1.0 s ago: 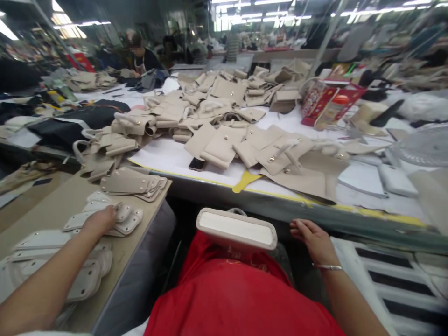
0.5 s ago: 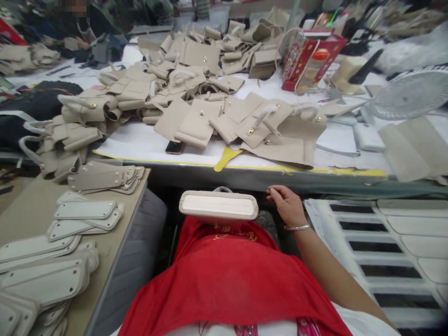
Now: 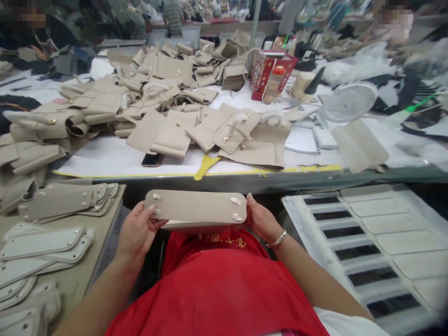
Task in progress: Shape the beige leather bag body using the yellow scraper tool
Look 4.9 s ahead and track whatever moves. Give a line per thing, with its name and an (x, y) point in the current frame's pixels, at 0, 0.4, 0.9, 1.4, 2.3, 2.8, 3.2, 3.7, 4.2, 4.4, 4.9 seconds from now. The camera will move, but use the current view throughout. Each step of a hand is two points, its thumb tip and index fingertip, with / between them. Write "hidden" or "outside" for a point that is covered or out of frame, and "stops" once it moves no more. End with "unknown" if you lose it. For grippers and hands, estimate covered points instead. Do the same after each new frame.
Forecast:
beige leather bag body: (199, 225) (206, 198) (207, 198) (207, 199) (207, 196) (206, 199) (204, 201) (204, 201) (197, 198) (196, 199) (193, 197)
beige studded base panel: (196, 207) (198, 211) (199, 212) (205, 210) (198, 211) (195, 213) (190, 216) (192, 215) (196, 213) stops
left hand: (152, 203)/(152, 201) (165, 210)/(165, 208) (166, 215)/(163, 215) (191, 212)/(183, 194) (233, 224)/(233, 202) (233, 227)/(232, 202) (231, 226)/(233, 202) (235, 226)/(236, 203) (160, 209)/(157, 217) stops
right hand: (247, 194)/(230, 204) (235, 208)/(241, 217) (235, 206)/(239, 214) (235, 208)/(240, 215) (235, 209)/(241, 216) (233, 209)/(241, 217) (239, 213)/(241, 217) (237, 212)/(241, 219) (226, 207)/(237, 216) stops

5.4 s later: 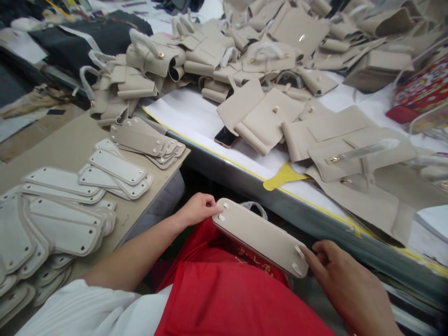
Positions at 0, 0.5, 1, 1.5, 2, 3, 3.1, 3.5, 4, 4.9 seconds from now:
beige leather bag body: (255, 210) (259, 208) (254, 207) (255, 207) (254, 208) (265, 216) (267, 217) (271, 218) (272, 214) (264, 210)
left hand: (224, 208)/(214, 212) (221, 207)/(213, 211) (221, 207)/(212, 211) (221, 209)/(211, 209) (223, 208)/(213, 205) (242, 244)/(253, 215) (242, 246)/(253, 216) (255, 258)/(264, 220) (255, 252)/(266, 219) (238, 240)/(250, 210)
right hand: (295, 247)/(306, 253) (218, 225)/(230, 200) (215, 224)/(227, 198) (215, 225)/(228, 199) (215, 223)/(225, 198) (270, 259)/(277, 229) (270, 259)/(277, 229) (269, 263)/(278, 230) (271, 260)/(279, 228) (252, 248)/(260, 218)

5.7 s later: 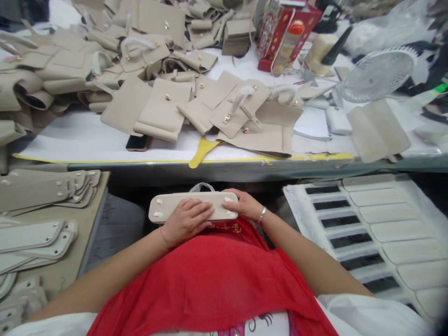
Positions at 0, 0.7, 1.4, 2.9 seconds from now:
beige leather bag body: (202, 189) (197, 222) (199, 223) (189, 231)
left hand: (207, 223)/(214, 212) (223, 220)/(222, 194) (194, 229)/(199, 196) (154, 213)/(160, 197)
right hand: (223, 206)/(222, 196) (225, 210)/(225, 206) (213, 228)/(208, 197) (220, 205)/(214, 200)

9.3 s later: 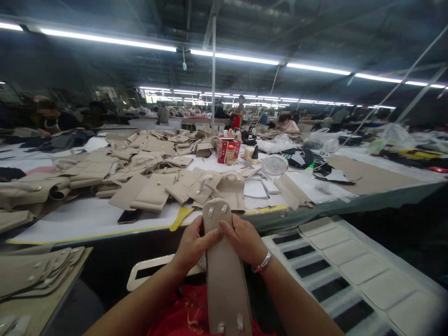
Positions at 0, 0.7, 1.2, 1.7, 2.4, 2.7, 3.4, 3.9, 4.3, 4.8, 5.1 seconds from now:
beige leather bag body: (234, 266) (228, 271) (213, 264) (197, 273) (192, 283) (187, 282) (181, 281) (193, 275) (195, 278) (186, 276) (188, 270)
beige studded base panel: (225, 269) (226, 271) (213, 264) (199, 273) (196, 284) (191, 282) (181, 292) (194, 274) (195, 278) (184, 283) (187, 273)
left hand: (219, 228)/(216, 218) (218, 232)/(215, 237) (209, 221)/(210, 225) (203, 225)/(206, 199) (202, 226)/(210, 217) (203, 219)/(207, 216) (198, 219)/(203, 216) (201, 233)/(208, 212) (205, 240)/(212, 215) (205, 223)/(205, 221) (199, 213)/(206, 219)
right hand: (221, 221)/(222, 223) (227, 219)/(221, 227) (220, 218)/(219, 226) (208, 227)/(206, 227) (212, 233)/(208, 231) (207, 234)/(197, 233) (193, 279)/(186, 281) (202, 219)/(201, 219) (201, 232)/(200, 229) (189, 261)/(178, 264) (191, 240)/(186, 240)

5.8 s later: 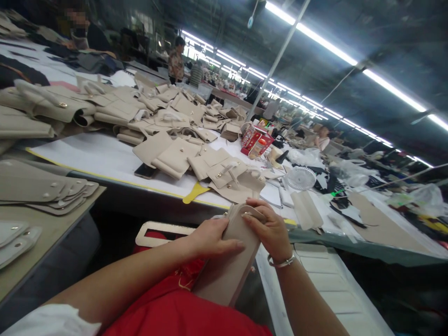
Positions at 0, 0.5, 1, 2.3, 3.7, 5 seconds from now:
beige leather bag body: (230, 261) (227, 259) (227, 258) (240, 257) (246, 276) (251, 263)
beige studded base panel: (228, 261) (227, 259) (229, 257) (234, 255) (248, 278) (252, 266)
left hand: (243, 245)/(234, 233) (239, 229)/(232, 237) (236, 229)/(226, 238) (242, 204)/(239, 215) (264, 223)/(266, 218) (256, 221)/(250, 223)
right hand: (247, 215)/(246, 216) (245, 216)/(247, 215) (253, 208)/(255, 213) (251, 213)/(251, 221) (270, 227)/(275, 236) (264, 233)/(268, 233)

